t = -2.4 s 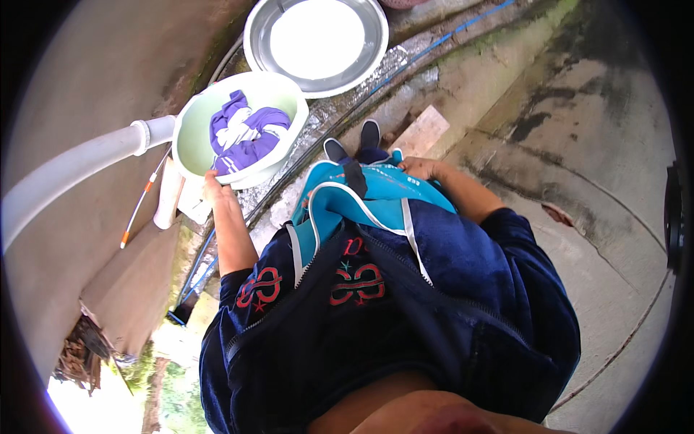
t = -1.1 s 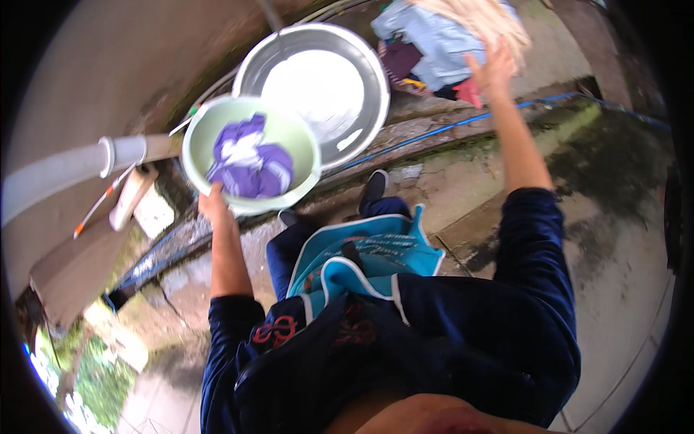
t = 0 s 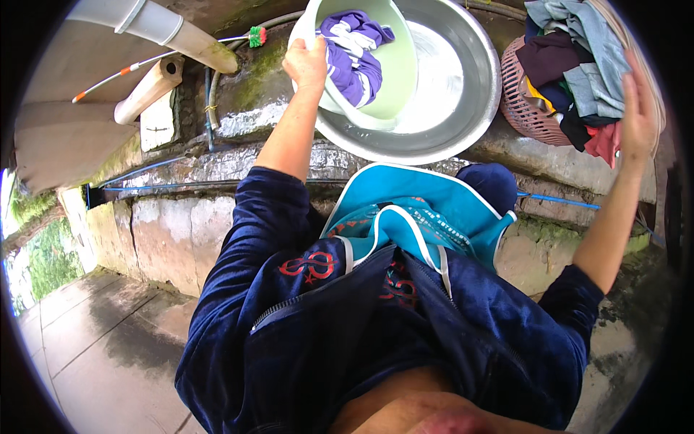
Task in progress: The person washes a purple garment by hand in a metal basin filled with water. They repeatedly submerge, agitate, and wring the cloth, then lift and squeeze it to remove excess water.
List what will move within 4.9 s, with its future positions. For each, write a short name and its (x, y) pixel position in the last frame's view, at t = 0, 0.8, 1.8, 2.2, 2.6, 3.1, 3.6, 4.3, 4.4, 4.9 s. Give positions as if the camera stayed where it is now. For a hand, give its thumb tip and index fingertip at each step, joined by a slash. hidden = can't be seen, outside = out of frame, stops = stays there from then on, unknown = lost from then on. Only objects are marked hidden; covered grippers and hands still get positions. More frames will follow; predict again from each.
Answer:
light green plastic basin: (358, 61) (363, 61) (398, 67) (399, 69) (373, 73) (198, 111) (202, 133) (197, 143) (197, 142) (200, 129)
purple and white garment: (351, 54) (363, 53) hidden hidden (397, 87) stops
left hand: (321, 40)/(310, 47) (350, 34)/(334, 44) (469, 113)/(477, 103) (320, 108)/(315, 115) (290, 86)/(312, 80) (136, 152)/(146, 144) (159, 158)/(166, 157) (163, 173)/(171, 170) (165, 174)/(173, 172) (168, 159)/(176, 157)
right hand: (621, 81)/(630, 62) (388, 119)/(384, 99) (431, 109)/(426, 96) (454, 101)/(452, 93) (445, 109)/(443, 96) (378, 88)/(359, 92) (365, 105)/(369, 100) (401, 105)/(390, 107) (393, 103)/(385, 107) (348, 82)/(342, 90)

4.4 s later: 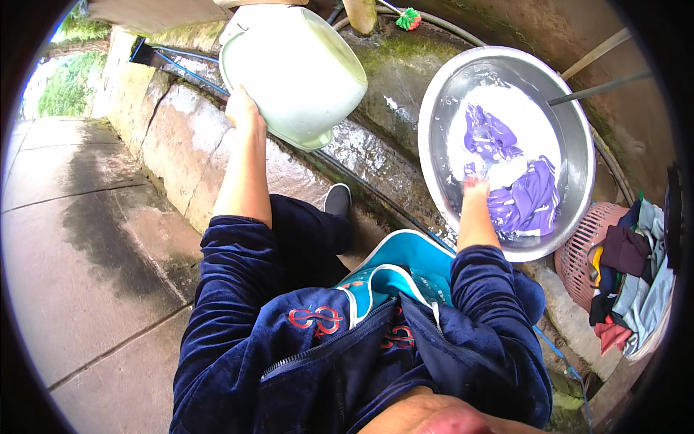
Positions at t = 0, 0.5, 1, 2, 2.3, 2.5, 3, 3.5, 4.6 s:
light green plastic basin: (293, 76) (307, 64) (321, 71) (207, 223) (203, 260) (204, 251) (234, 230) (256, 218) (263, 242)
left hand: (238, 84)/(246, 87) (253, 73)/(261, 75) (263, 64)/(274, 67) (220, 123)/(210, 120) (246, 173)/(234, 168) (263, 191)/(253, 184) (290, 211)/(284, 206) (289, 214)/(283, 210) (269, 190)/(266, 184)
right hand: (483, 172)/(473, 169) (468, 130)/(456, 131) (437, 57)/(424, 53) (456, 221)/(467, 203) (464, 215)/(470, 204) (466, 214)/(470, 206) (469, 214)/(473, 206) (454, 225)/(458, 216) (431, 270)/(430, 253)

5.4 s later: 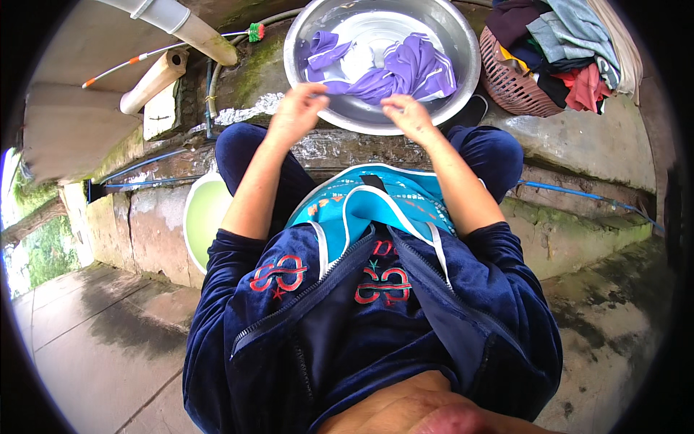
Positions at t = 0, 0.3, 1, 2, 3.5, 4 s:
left hand: (324, 102)/(323, 90) (350, 139)/(350, 129) (351, 94)/(350, 88) (367, 89)/(367, 84) (364, 73)/(354, 59) (370, 127)/(367, 116)
right hand: (384, 110)/(383, 103) (423, 61)/(421, 54) (414, 65)/(413, 53) (413, 78)/(421, 71) (376, 84)/(379, 80) (395, 92)/(397, 103)

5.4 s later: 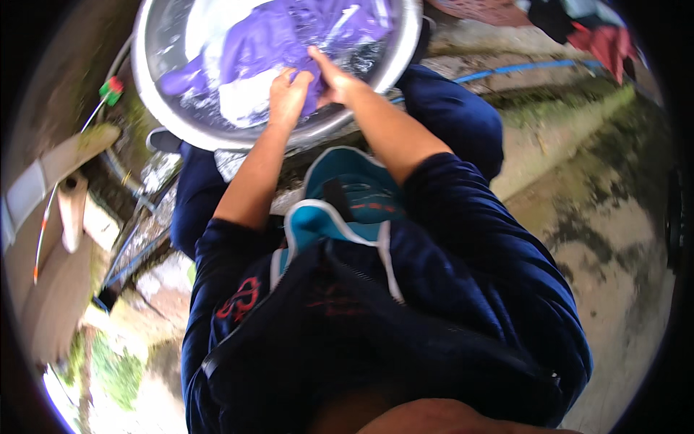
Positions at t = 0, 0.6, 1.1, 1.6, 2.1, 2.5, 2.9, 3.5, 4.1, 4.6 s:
purple and white garment: (284, 52) (279, 54) (277, 59) (278, 54) (293, 51) (287, 46) (299, 55) (298, 53) (227, 68) (259, 36)
left hand: (307, 75)/(309, 79) (273, 68)/(274, 79) (310, 101)/(303, 73) (315, 73)/(305, 76) (250, 51)/(246, 68) (297, 115)/(292, 98) (249, 68)/(246, 68) (258, 51)/(263, 52) outside/(169, 3) (122, 33)/(116, 35)
right hand: (310, 49)/(298, 73) (297, 64)/(298, 51) (322, 57)/(325, 72) (308, 41)/(295, 65) (287, 48)/(277, 51) (319, 46)/(329, 43) (324, 45)/(334, 51) (328, 66)/(341, 57) (265, 67)/(259, 52) (271, 32)/(282, 29)

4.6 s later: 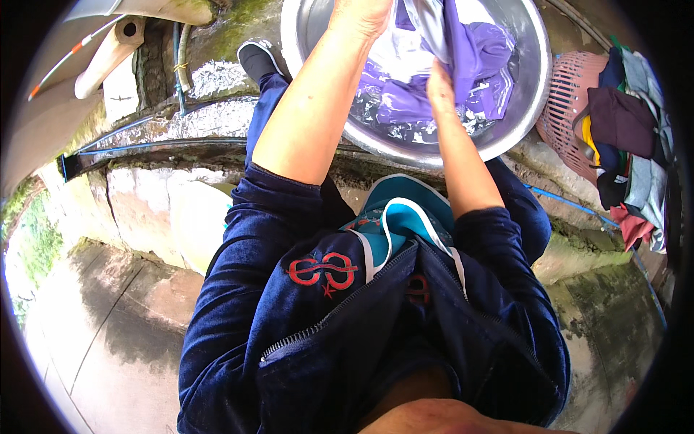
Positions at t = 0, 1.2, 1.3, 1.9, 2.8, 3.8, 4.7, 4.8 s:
purple and white garment: (445, 60) (443, 44) (438, 46) (431, 59) (451, 50) (442, 50) (441, 56) (441, 60)
left hand: outside (386, 24)/(384, 31) (394, 41)/(389, 48) (363, 68)/(346, 56) (442, 58)/(419, 63) outside (356, 31)/(353, 40) (369, 46)/(361, 55)
right hand: (429, 55)/(430, 56) (492, 69)/(479, 67) (489, 71)/(474, 70) (429, 100)/(431, 113) (438, 75)/(421, 69) (437, 104)/(436, 102) (439, 96)/(430, 96) (441, 90)/(427, 90)

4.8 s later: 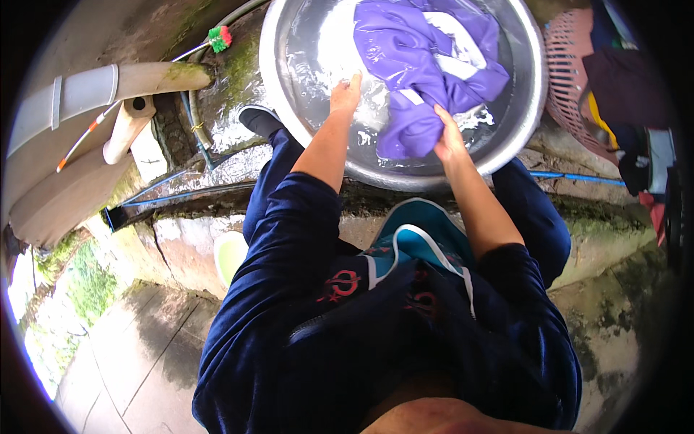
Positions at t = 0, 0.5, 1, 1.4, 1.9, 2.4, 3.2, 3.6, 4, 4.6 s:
purple and white garment: (428, 71) (423, 69) (414, 63) (426, 60) (424, 55) (417, 72) (418, 66) (421, 76) (417, 86) (445, 39)
left hand: (357, 75)/(354, 86) (364, 97)/(347, 79) (382, 112)/(375, 92) (433, 119)/(426, 110) (423, 50)/(409, 60) (358, 86)/(358, 97) (392, 71)/(368, 67) (363, 101)/(363, 105) (409, 95)/(400, 90) (311, 21)/(317, 26)
right hand: (436, 104)/(425, 105) (430, 99)/(422, 107) (426, 100)/(428, 110) (438, 80)/(404, 86) (428, 80)/(415, 80) (415, 97)/(421, 106) (418, 89)/(416, 91) (445, 79)/(440, 84) (509, 52)/(483, 38) outside/(553, 8)

